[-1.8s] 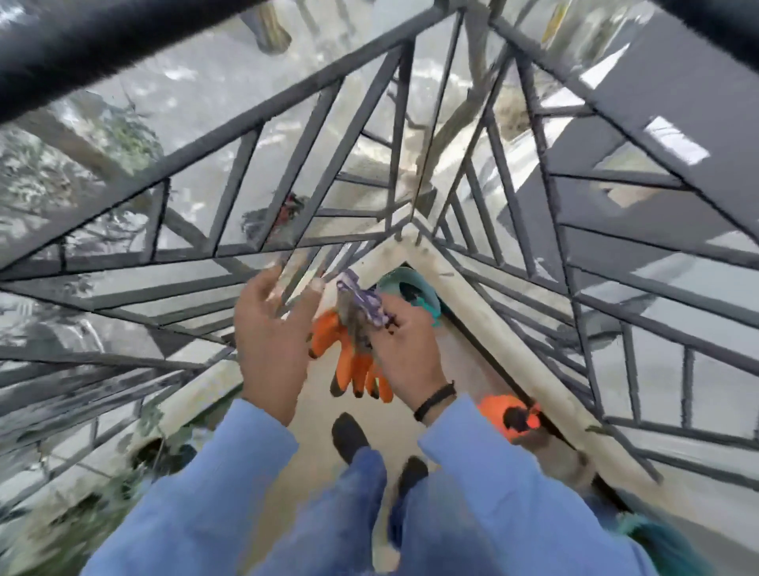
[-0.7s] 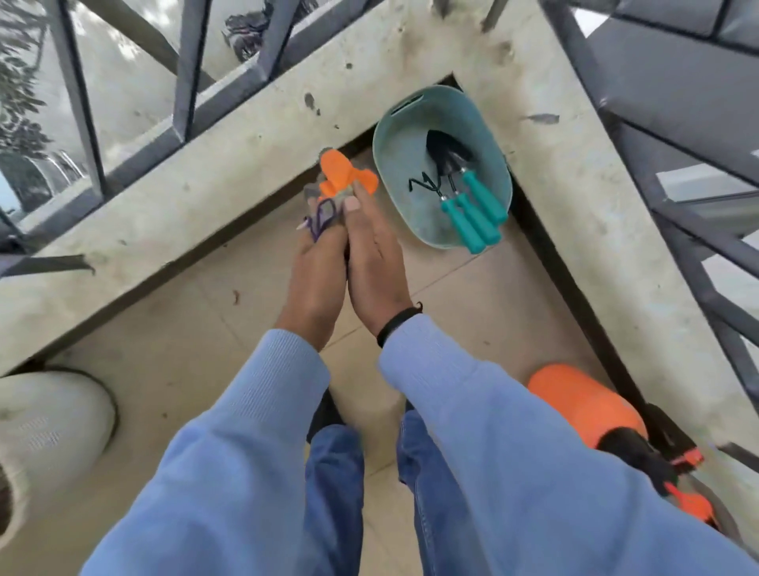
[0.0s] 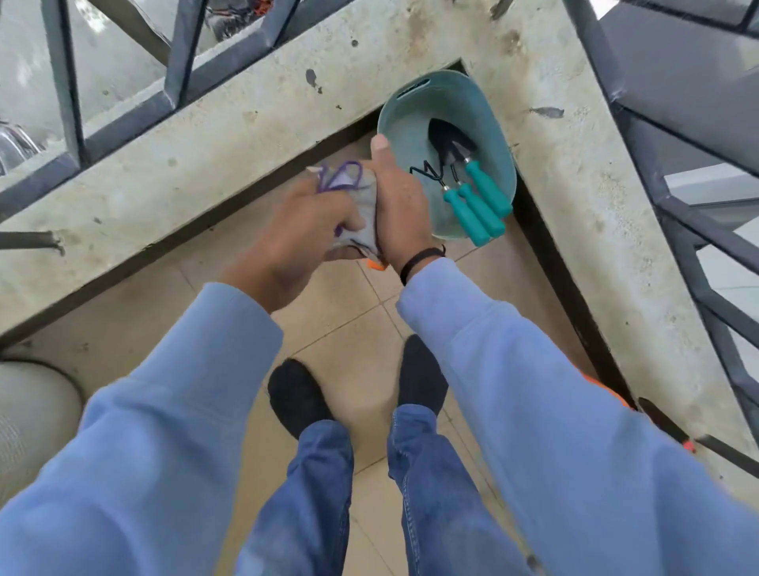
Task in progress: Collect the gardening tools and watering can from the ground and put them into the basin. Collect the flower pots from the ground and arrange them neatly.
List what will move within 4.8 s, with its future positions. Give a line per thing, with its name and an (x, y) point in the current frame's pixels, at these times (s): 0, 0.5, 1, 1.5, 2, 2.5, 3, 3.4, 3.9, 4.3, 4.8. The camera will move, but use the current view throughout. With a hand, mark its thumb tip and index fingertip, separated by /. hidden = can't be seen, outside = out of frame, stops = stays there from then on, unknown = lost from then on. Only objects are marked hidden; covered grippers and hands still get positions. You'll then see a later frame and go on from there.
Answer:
orange and grey gardening gloves: (353, 211) (378, 163) (402, 171) (390, 180) (381, 152) (387, 153) (386, 161) (380, 159) (382, 160) (377, 156) (377, 195)
left hand: (355, 222)/(373, 202) (339, 185)/(380, 167) (356, 190)/(351, 185) (343, 171)/(312, 173) (396, 165)/(381, 164) (375, 147)/(393, 166) (382, 180)/(390, 193) (361, 166)/(331, 160) (359, 141)/(374, 163) (377, 161)/(344, 152) unknown
right hand: (375, 142)/(346, 185) (478, 140)/(412, 154) (450, 138)/(457, 141) (438, 115)/(447, 107) (389, 150)/(383, 149) (400, 151)/(387, 159) (398, 141)/(393, 152) (388, 145)/(400, 141) (400, 142)/(406, 138) (392, 138)/(388, 146) unknown

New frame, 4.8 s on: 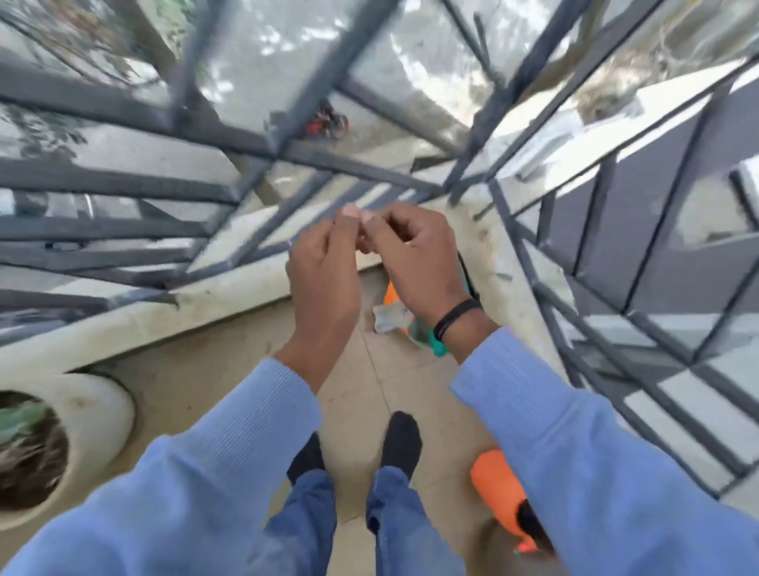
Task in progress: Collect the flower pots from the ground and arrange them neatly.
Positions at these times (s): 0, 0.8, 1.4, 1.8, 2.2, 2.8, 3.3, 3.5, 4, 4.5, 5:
small black plastic pot: hidden outside outside outside outside outside outside hidden outside (181, 387) (194, 383)

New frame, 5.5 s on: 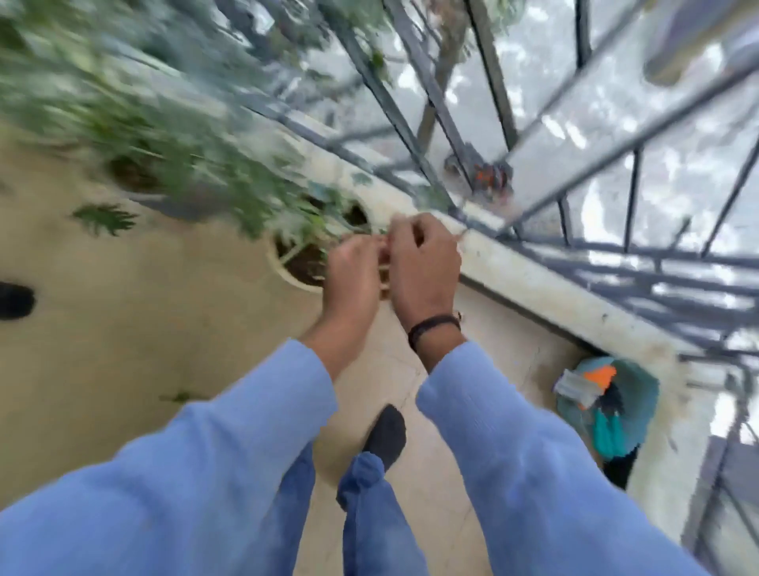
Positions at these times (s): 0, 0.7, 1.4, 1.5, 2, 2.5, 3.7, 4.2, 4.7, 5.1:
small black plastic pot: (14, 300) (14, 300) (14, 300) (14, 300) (11, 300) outside hidden hidden hidden hidden
left hand: (384, 253)/(400, 258) outside outside outside outside outside unknown
right hand: (396, 217)/(393, 244) outside outside outside outside outside unknown

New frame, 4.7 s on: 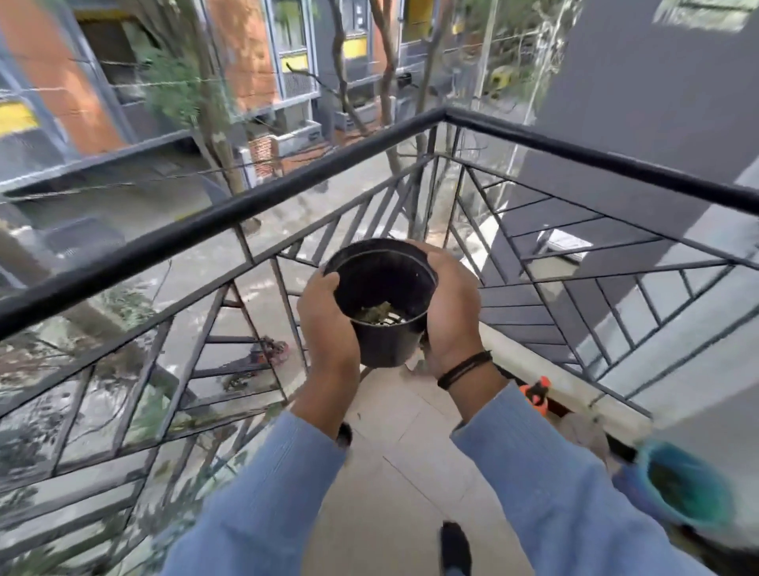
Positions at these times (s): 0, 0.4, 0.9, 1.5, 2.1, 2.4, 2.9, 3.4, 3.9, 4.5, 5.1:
small black plastic pot: (381, 302) (432, 264) (389, 257) (396, 310) (392, 403) (377, 407) (367, 403) stops
small green leaf scrap: (376, 314) (376, 314) (376, 314) (376, 314) (376, 314) (376, 314) (376, 314) (376, 314) (376, 314) (376, 314) (371, 347)
left hand: (340, 272)/(350, 282) (405, 244)/(414, 251) (364, 248)/(365, 237) (372, 311)/(377, 318) (380, 408)/(387, 409) (366, 409)/(371, 413) (355, 410)/(358, 411) (357, 402)/(363, 404) (354, 413)/(357, 418) (355, 405)/(352, 407) (360, 411)/(355, 404)
right hand: (428, 258)/(400, 246) (455, 236)/(452, 244) (404, 235)/(408, 253) (401, 290)/(398, 299) (390, 389)/(398, 396) (377, 394)/(384, 401) (369, 390)/(375, 396) (369, 386)/(376, 393) (371, 384)/(372, 392) (369, 383)/(369, 380) (361, 404)/(361, 407)

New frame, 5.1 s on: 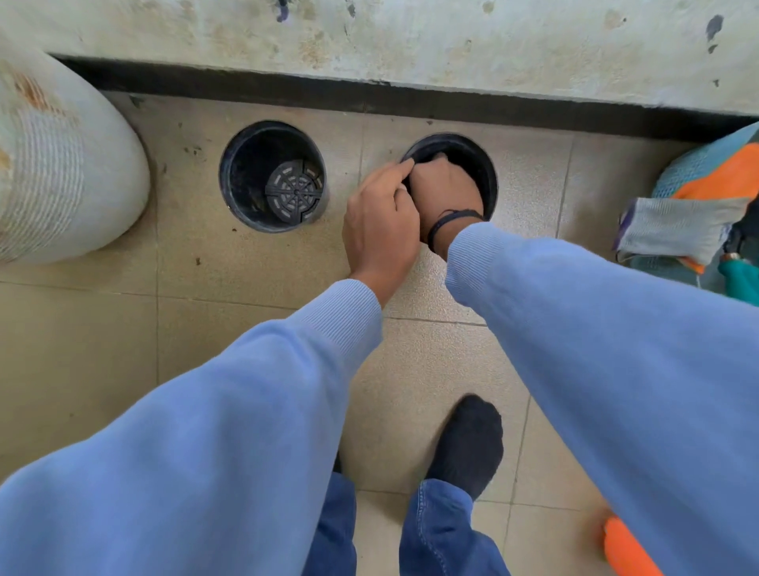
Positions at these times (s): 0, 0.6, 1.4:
small green leaf scrap: (427, 173) (433, 159) hidden
left hand: (390, 187)/(405, 157) (414, 119)/(427, 135) unknown
right hand: (420, 176)/(418, 179) (451, 154)/(439, 166) unknown

